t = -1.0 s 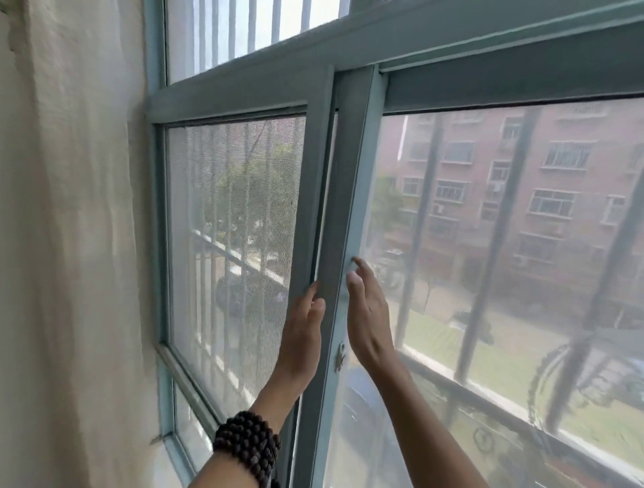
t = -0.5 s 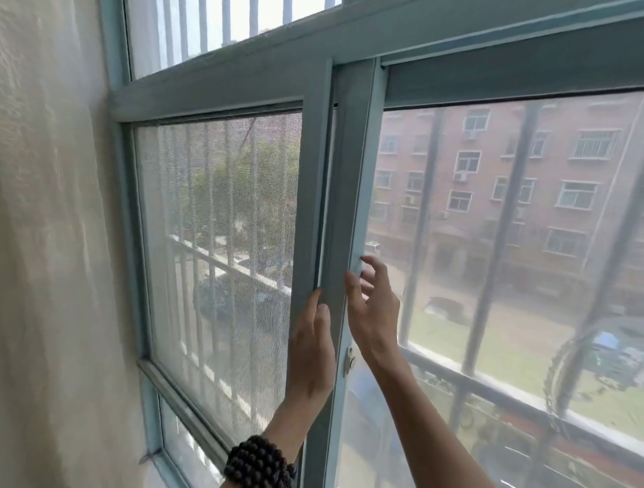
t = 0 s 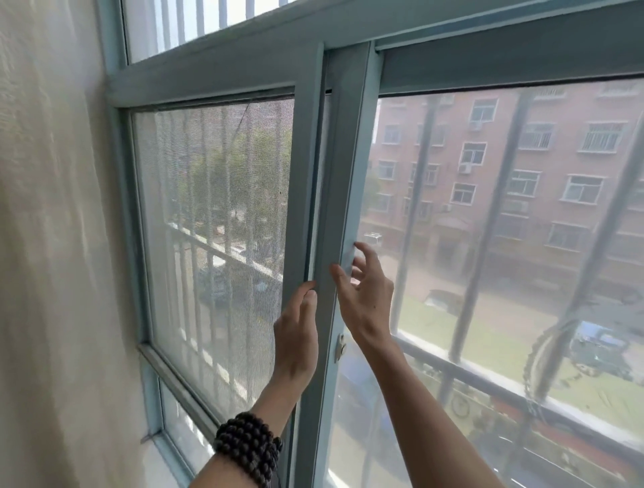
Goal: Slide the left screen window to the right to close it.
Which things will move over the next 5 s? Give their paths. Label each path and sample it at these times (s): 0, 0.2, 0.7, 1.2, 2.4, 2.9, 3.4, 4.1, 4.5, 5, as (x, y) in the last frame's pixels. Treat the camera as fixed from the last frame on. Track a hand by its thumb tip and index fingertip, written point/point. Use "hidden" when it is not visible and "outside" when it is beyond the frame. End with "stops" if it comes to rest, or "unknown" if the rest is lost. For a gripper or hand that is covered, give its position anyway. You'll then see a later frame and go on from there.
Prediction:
sliding screen window panel with gray-blue frame: (233, 270) (240, 274) (255, 286) (267, 304) (418, 368) (472, 404) (547, 423) outside outside outside
left hand: (309, 291)/(320, 277) (317, 297)/(327, 280) (370, 327)/(366, 302) (405, 357)/(409, 323) outside outside outside unknown
right hand: (334, 265)/(352, 244) (343, 268)/(361, 244) (383, 284)/(407, 254) (444, 304)/(466, 277) outside outside outside unknown

